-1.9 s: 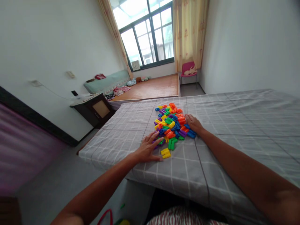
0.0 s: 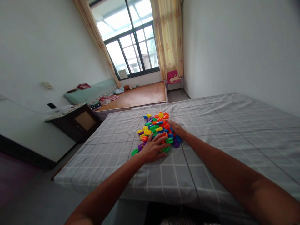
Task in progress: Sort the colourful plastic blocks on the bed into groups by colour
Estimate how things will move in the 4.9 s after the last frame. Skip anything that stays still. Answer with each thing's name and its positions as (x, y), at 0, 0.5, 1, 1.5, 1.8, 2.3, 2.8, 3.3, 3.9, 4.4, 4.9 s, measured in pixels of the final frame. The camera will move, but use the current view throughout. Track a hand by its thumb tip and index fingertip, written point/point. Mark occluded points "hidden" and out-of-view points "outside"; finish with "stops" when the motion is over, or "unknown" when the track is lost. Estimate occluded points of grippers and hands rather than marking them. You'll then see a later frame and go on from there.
orange plastic block: hidden hidden hidden (171, 121) (171, 120) (189, 114) (191, 112) (187, 111) stops
orange plastic block: hidden hidden hidden hidden hidden hidden hidden hidden (168, 124) (168, 123) (190, 117)
orange plastic block: hidden hidden hidden hidden hidden hidden hidden hidden hidden (168, 128) (185, 120)
left hand: (166, 155)/(171, 146) (184, 154)/(186, 151) (178, 138)/(181, 138) (189, 152)/(192, 148) (188, 152)/(191, 149) (187, 151)/(190, 148) (187, 151)/(190, 148) (184, 147)/(187, 146) (141, 123)/(145, 125) stops
right hand: (169, 121)/(165, 122) (182, 115)/(179, 118) (181, 119)/(179, 118) (180, 120)/(179, 119) (170, 118)/(172, 118) (191, 113)/(191, 113) (188, 114)/(191, 111) (185, 113)/(185, 110) (172, 126)/(171, 124) (172, 124)/(170, 121) (191, 122)/(188, 116)

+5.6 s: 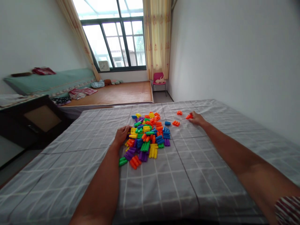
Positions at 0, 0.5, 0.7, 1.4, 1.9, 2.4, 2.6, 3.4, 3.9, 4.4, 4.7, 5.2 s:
orange plastic block: (189, 116) (183, 113) (183, 113) stops
orange plastic block: (176, 124) (176, 124) (176, 124) (176, 124) (176, 124) (176, 124) (176, 124) (176, 124) (176, 124) (176, 124) (180, 117) (178, 115)
orange plastic block: hidden hidden hidden hidden (158, 118) (168, 117) (182, 114) (192, 111) (186, 111) stops
right hand: (188, 120)/(189, 115) (182, 116)/(183, 111) (179, 115)/(180, 111) (183, 114)/(183, 111) (169, 113)/(166, 111) (167, 120)/(166, 117) (178, 118)/(181, 117) (188, 112)/(191, 111) (189, 112)/(187, 110) (175, 122)/(176, 121) (181, 121)/(179, 118) (181, 117)/(179, 116)

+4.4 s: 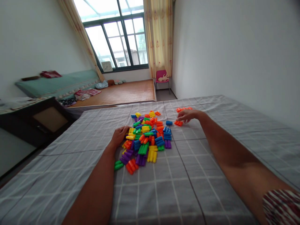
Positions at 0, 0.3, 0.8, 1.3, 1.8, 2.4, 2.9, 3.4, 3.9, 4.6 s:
orange plastic block: (179, 123) (183, 116) stops
orange plastic block: hidden hidden hidden (154, 121) (163, 116) (161, 121) (162, 120) (193, 104) (185, 109) (185, 108)
right hand: (177, 121)/(179, 120) (184, 120)/(182, 117) (184, 115)/(182, 114) (158, 121)/(154, 118) (164, 120)/(161, 114) (166, 123)/(158, 121) (160, 124)/(161, 119) (193, 107)/(192, 102) (189, 111)/(183, 107) (187, 109)/(185, 107)

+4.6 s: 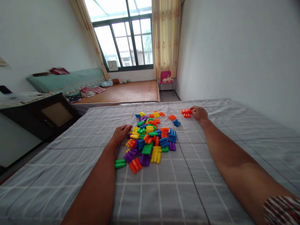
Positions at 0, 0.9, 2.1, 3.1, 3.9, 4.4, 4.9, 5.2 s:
orange plastic block: hidden (158, 123) (184, 111) stops
orange plastic block: hidden hidden (165, 130) (167, 132) (168, 134) (187, 105) (200, 104) (196, 109)
right hand: (192, 111)/(190, 109) (159, 127)/(155, 123) (186, 113)/(182, 110) (165, 133)/(163, 131) (170, 133)/(169, 130) (187, 106)/(185, 101) (197, 107)/(199, 104) (194, 112)/(195, 108)

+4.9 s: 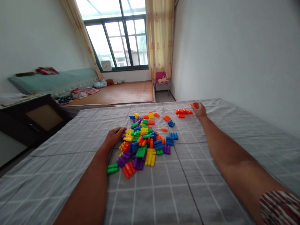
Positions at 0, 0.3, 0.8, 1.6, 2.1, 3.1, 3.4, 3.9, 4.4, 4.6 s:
pile of colourful plastic blocks: (142, 141) (142, 141) (142, 141) (142, 141) (142, 141) (142, 141) (142, 141) (140, 142) (137, 144) (137, 144)
orange plastic block: (194, 105) (190, 110) (190, 110) stops
orange plastic block: hidden hidden (144, 142) (147, 134) (179, 107) (173, 111) (173, 111) stops
right hand: (191, 108)/(193, 105) (188, 113)/(190, 109) (191, 112)/(189, 110) (147, 141)/(143, 136) (176, 109)/(176, 107) (173, 113)/(172, 110) (168, 115)/(167, 112) (142, 122)/(140, 123) (143, 135)/(141, 130) (146, 134)/(144, 131)

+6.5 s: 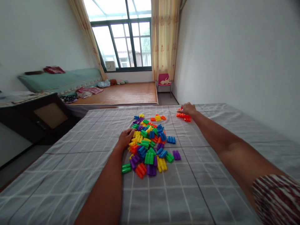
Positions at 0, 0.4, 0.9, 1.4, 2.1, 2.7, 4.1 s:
yellow plastic block: hidden hidden hidden hidden (140, 128) (153, 123) (184, 129)
right hand: (177, 112)/(182, 110) (176, 116)/(179, 111) (176, 117)/(174, 112) (158, 141)/(156, 134) (138, 134)/(138, 132) (152, 127)/(152, 126) (195, 126)/(195, 124)

